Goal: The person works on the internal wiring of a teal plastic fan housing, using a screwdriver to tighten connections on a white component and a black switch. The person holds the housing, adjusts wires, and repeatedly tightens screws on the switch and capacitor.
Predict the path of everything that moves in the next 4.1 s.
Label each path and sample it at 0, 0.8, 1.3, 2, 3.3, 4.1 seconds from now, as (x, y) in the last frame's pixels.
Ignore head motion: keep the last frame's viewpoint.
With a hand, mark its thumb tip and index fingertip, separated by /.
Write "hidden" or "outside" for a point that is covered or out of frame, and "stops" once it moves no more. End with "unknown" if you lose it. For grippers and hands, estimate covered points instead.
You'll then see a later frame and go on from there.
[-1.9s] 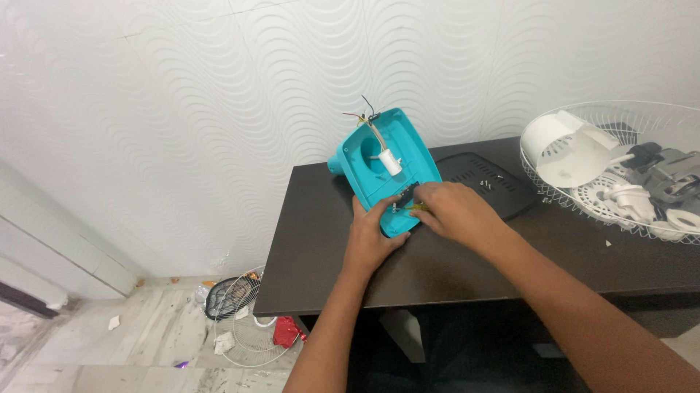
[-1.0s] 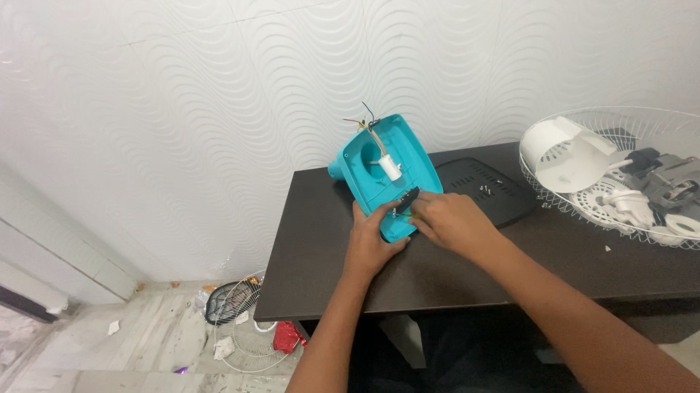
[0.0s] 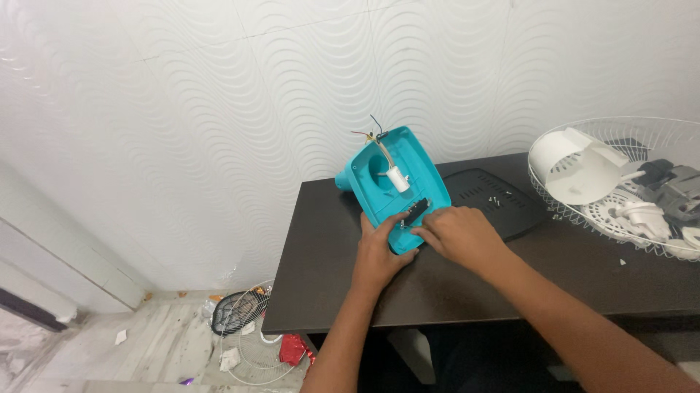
teal plastic fan housing: (397, 188) (396, 187) (396, 188) (395, 187) (381, 192) (378, 189)
yellow-handled screwdriver: (417, 228) (422, 229) (419, 230) (422, 229) (518, 209) (512, 214)
left hand: (415, 255)/(405, 213) (415, 254)/(405, 212) (416, 253)/(404, 213) (415, 253)/(404, 212) (384, 260)/(380, 215) (408, 229)/(411, 200)
right hand: (417, 232)/(434, 231) (419, 235)/(425, 223) (418, 235)/(425, 228) (418, 233)/(420, 222) (501, 219)/(512, 207) (498, 234)/(501, 219)

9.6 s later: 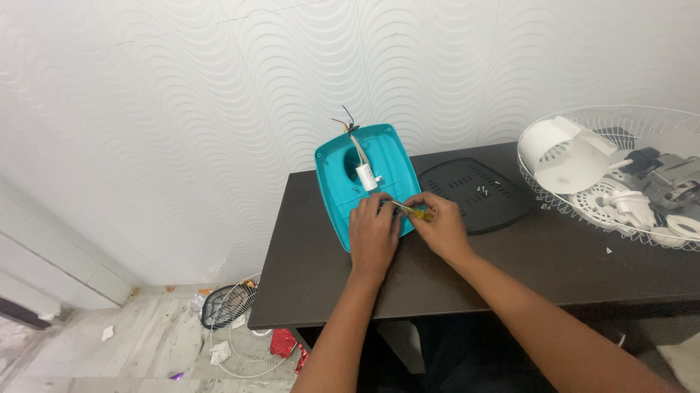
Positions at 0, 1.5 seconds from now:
yellow-handled screwdriver: (416, 212) (436, 216)
right hand: (408, 213)/(409, 205) (426, 215)/(424, 207)

